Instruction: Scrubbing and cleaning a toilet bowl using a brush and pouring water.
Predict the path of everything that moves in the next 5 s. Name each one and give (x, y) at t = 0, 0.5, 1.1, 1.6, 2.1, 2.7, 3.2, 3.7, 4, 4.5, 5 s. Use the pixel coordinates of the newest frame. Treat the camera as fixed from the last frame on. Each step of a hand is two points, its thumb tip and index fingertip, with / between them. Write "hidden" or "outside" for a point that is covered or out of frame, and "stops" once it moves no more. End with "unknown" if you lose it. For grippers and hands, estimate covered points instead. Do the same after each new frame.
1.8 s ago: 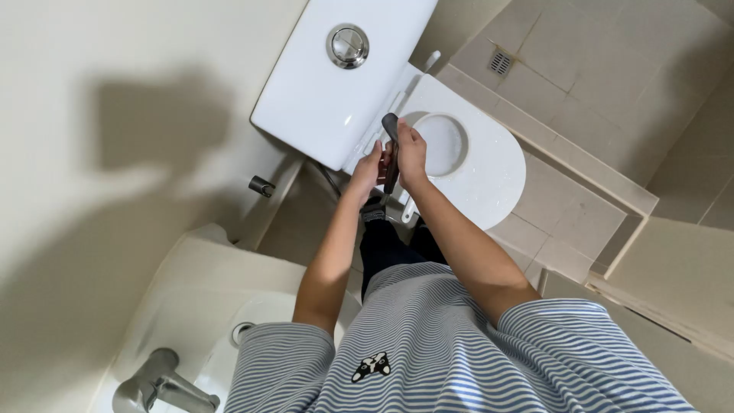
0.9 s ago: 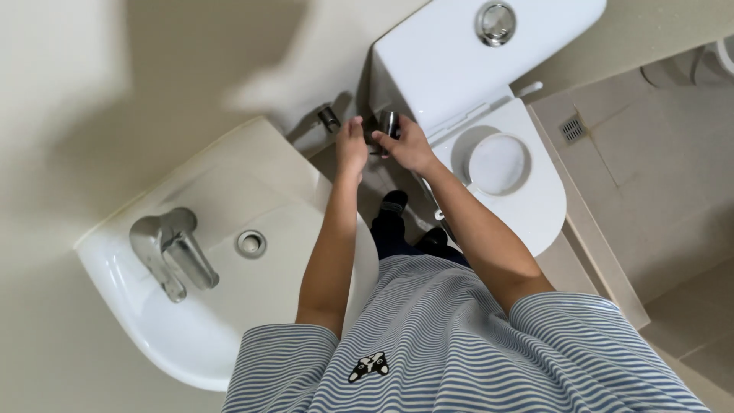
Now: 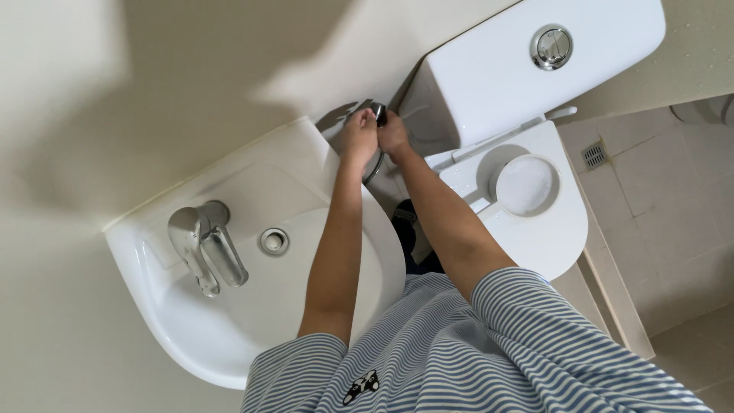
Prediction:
white plastic water dipper: (523, 188) (523, 188) (523, 188) (523, 188) (523, 188) (523, 188) (528, 181) (530, 182) (525, 183) (563, 179) (621, 163)
toilet brush with white handle and black bristles: (561, 114) (561, 114) (561, 114) (561, 114) (561, 114) (561, 114) (561, 114) (550, 118) (548, 133) (551, 139) (618, 145)
left hand: (372, 113)/(371, 110) (405, 145)/(408, 150) (516, 243)/(498, 250) (544, 292)/(536, 286) (532, 250)/(525, 257) (495, 203)/(478, 193) (484, 203)/(470, 186) (502, 214)/(483, 210) (520, 214)/(493, 218) (550, 207)/(534, 208) (592, 190)/(582, 196)
right hand: (368, 118)/(375, 118) (400, 146)/(397, 149) (513, 241)/(501, 261) (577, 306)/(568, 305) (575, 285)/(571, 275) (590, 193)/(590, 175) (581, 125)/(574, 103) (550, 117)/(543, 100) (549, 141)/(547, 133) (565, 150)/(562, 145) (633, 161)/(623, 157)

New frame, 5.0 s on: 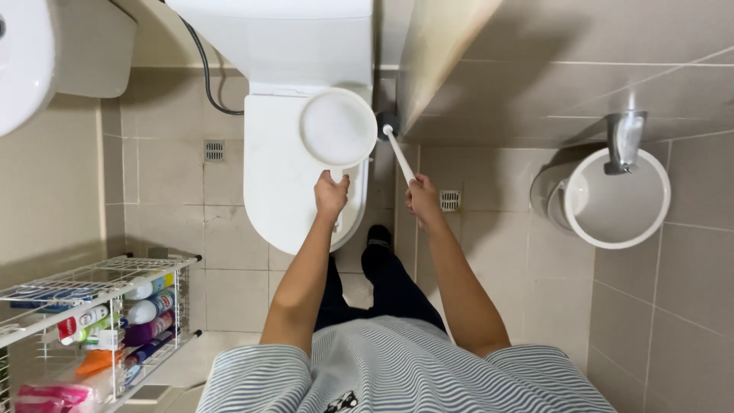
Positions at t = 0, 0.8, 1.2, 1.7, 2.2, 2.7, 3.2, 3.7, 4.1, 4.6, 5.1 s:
white plastic water dipper: (338, 134) (352, 112) (353, 107) (354, 108) (336, 38) outside outside outside outside outside outside
toilet brush with white handle and black bristles: (399, 155) (401, 147) (396, 148) (404, 146) (400, 141) (386, 131) (355, 119) (366, 121) (361, 121) (355, 121) (348, 116)
left hand: (348, 176)/(340, 180) (357, 154)/(337, 144) (358, 148)/(342, 142) (362, 152)/(360, 158) (343, 106)/(341, 116) (334, 18)/(331, 34) (325, 2)/(320, 22) outside/(300, 13) outside (315, 26)/outside (297, 11)/outside
right hand: (411, 181)/(411, 177) (411, 166)/(412, 160) (405, 169)/(407, 162) (414, 167)/(412, 160) (411, 164)/(403, 172) (411, 172)/(405, 168) (380, 143)/(378, 140) (405, 147)/(401, 149) (389, 150)/(390, 149) (376, 146)/(378, 142) (363, 144)/(370, 142)

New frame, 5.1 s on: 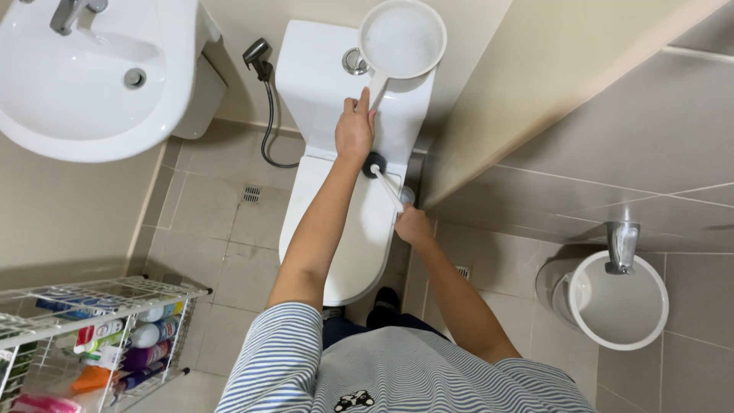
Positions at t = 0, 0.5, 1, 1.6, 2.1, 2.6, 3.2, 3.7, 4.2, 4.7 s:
white plastic water dipper: (400, 45) (390, 85) stops
toilet brush with white handle and black bristles: (388, 188) (398, 197) (375, 188) (354, 203) (342, 221) (348, 221) (372, 218) (372, 260) (365, 245) (361, 253)
left hand: (373, 111)/(366, 88) (355, 132)/(323, 108) (330, 257)/(327, 249) (297, 302)/(298, 296) (280, 326)/(283, 318) (281, 329)/(283, 322) (306, 310)/(308, 305) (311, 305)/(313, 301) (318, 303)/(320, 299) (323, 289)/(325, 285)
right hand: (398, 213)/(403, 212) (422, 227)/(421, 225) (401, 218)/(403, 211) (374, 244)/(379, 229) (364, 262)/(370, 249) (370, 260)/(379, 252) (405, 253)/(416, 255) (417, 283)/(430, 283) (402, 275)/(416, 280) (402, 281)/(415, 282)

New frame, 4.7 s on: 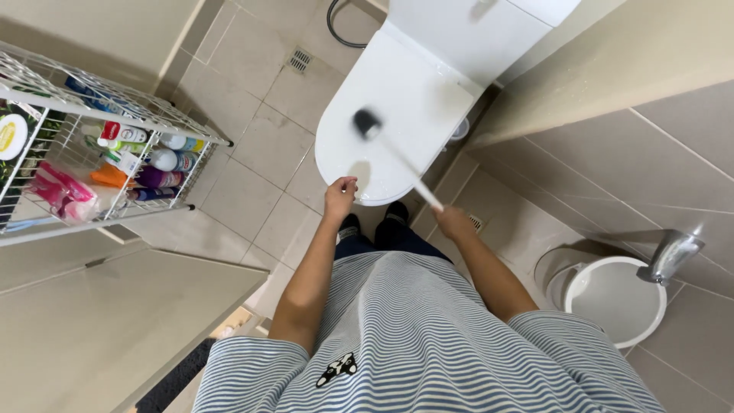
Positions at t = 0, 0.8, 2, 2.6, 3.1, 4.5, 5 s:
white plastic water dipper: outside outside outside outside outside (351, 124) (364, 122)
toilet brush with white handle and black bristles: (400, 163) (387, 137) (410, 142) (453, 103) (449, 111) (390, 182) (404, 177)
left hand: (353, 181)/(356, 179) (330, 192)/(334, 188) (355, 148)/(359, 145) outside (506, 28)/(495, 30) (329, 193)/(320, 183) (347, 191)/(336, 182)
right hand: (431, 205)/(441, 212) (427, 171)/(443, 177) (429, 185)/(430, 199) (477, 125)/(478, 126) (464, 135)/(464, 132) (401, 214)/(405, 207) (415, 204)/(422, 192)

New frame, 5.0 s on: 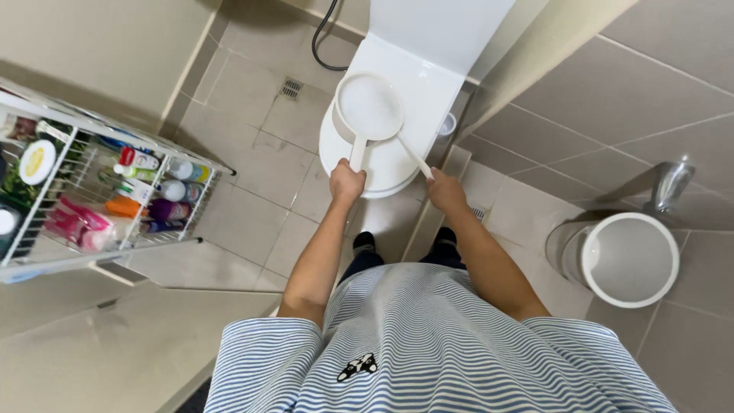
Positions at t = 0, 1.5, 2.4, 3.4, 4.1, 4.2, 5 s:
white plastic water dipper: (368, 112) (383, 98) outside outside hidden hidden hidden
toilet brush with white handle and black bristles: (414, 155) (447, 115) (450, 107) (450, 115) (431, 128) (402, 152) (429, 149)
left hand: (363, 173)/(351, 168) (379, 163)/(371, 165) (481, 22)/(472, 26) outside (350, 168)/(348, 170) (339, 180)/(337, 180) (333, 222)/(330, 220)
right hand: (429, 177)/(432, 167) (467, 148)/(468, 136) (468, 127)/(466, 126) (467, 141)/(467, 143) (448, 170)/(450, 159) (437, 183)/(438, 171) (456, 189)/(463, 195)

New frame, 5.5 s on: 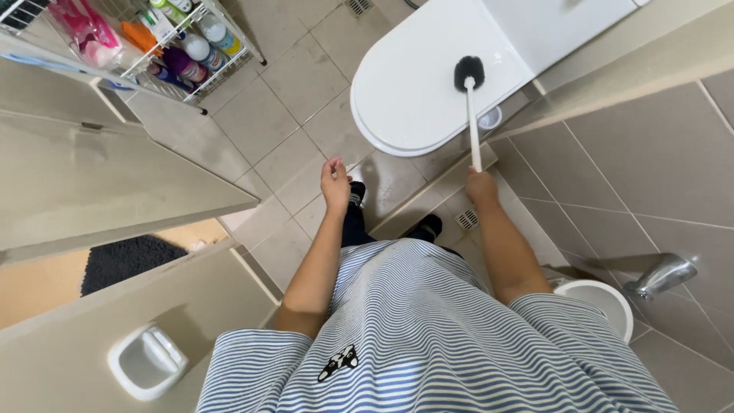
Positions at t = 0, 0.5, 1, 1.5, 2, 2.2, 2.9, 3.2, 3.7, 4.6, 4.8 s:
toilet brush with white handle and black bristles: (474, 124) (459, 117) (471, 101) (467, 80) (448, 79) (440, 73) (427, 97) (454, 91) (465, 111) (494, 136) (457, 157)
left hand: (339, 162)/(339, 158) (337, 165)/(338, 163) (341, 162)/(344, 160) (345, 154)/(347, 153) (342, 157)/(344, 157) (341, 162)/(343, 162) (340, 163)/(343, 164) (343, 165)/(346, 165) (353, 166)/(356, 168) (363, 167)/(368, 170) (363, 173)/(368, 175)
right hand: (469, 168)/(471, 184) (457, 163)/(465, 174) (464, 146)/(471, 157) (466, 123)/(473, 137) (460, 124)/(471, 134) (443, 121)/(453, 131) (451, 140)/(463, 146) (456, 142)/(460, 154) (464, 158)/(466, 170) (492, 186)/(493, 202) (470, 204)/(476, 212)

